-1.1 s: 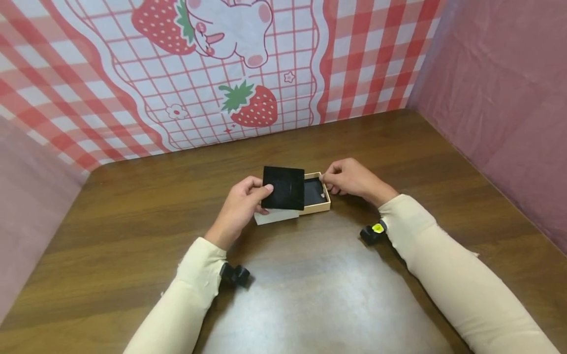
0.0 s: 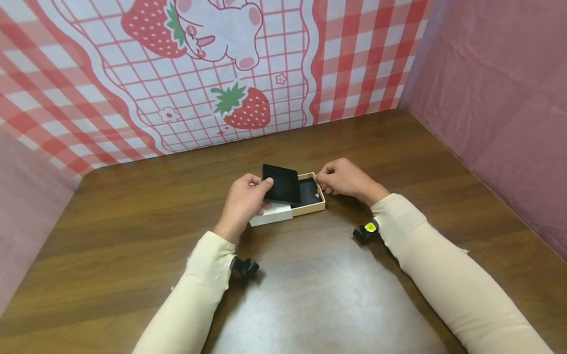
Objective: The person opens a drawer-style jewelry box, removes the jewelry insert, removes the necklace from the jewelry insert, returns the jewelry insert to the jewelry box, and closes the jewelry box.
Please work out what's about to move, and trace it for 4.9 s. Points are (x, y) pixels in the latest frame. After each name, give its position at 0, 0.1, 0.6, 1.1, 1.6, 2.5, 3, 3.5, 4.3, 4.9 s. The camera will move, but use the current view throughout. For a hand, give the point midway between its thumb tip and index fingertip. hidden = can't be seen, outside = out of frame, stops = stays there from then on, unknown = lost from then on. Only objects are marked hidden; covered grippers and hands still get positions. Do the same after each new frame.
black jewelry insert: (282, 184) (282, 184) (289, 184) (298, 182) stops
left hand: (275, 183) (275, 183) (284, 184) (292, 180) stops

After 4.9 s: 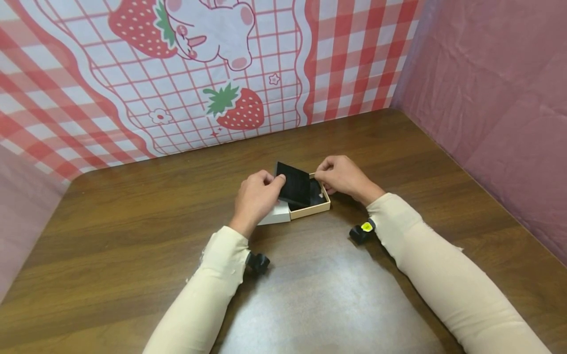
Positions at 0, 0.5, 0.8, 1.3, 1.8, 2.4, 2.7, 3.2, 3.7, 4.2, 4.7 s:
black jewelry insert: (293, 184) (296, 185) (298, 186) (302, 189) (304, 191) stops
left hand: (287, 182) (288, 183) (289, 184) (290, 184) (293, 186) (296, 189) (296, 192) (297, 191) (302, 190) stops

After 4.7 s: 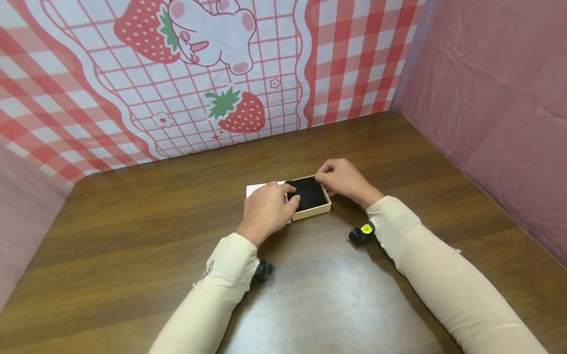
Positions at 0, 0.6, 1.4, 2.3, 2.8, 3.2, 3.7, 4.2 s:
white jewelry box sleeve: (254, 189) (254, 189) (254, 189) (254, 189) (254, 189) (254, 189) (254, 189) (268, 202)
left hand: (303, 193) (304, 197) (299, 194) (285, 194) (272, 197) (264, 201) (257, 204) (258, 209)

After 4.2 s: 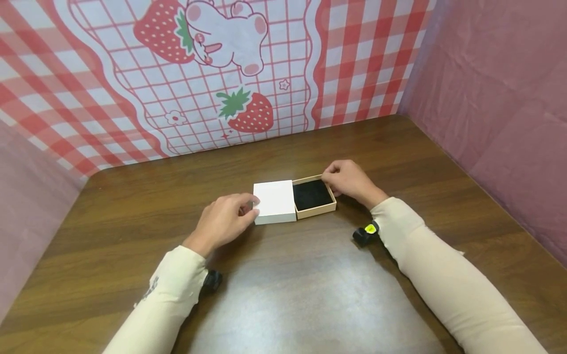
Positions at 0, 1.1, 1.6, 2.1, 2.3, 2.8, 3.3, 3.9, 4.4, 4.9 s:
left hand: (265, 207) (267, 210) (267, 210) (268, 210) (268, 210) (270, 210) (271, 209) (272, 209) (276, 208) (278, 207)

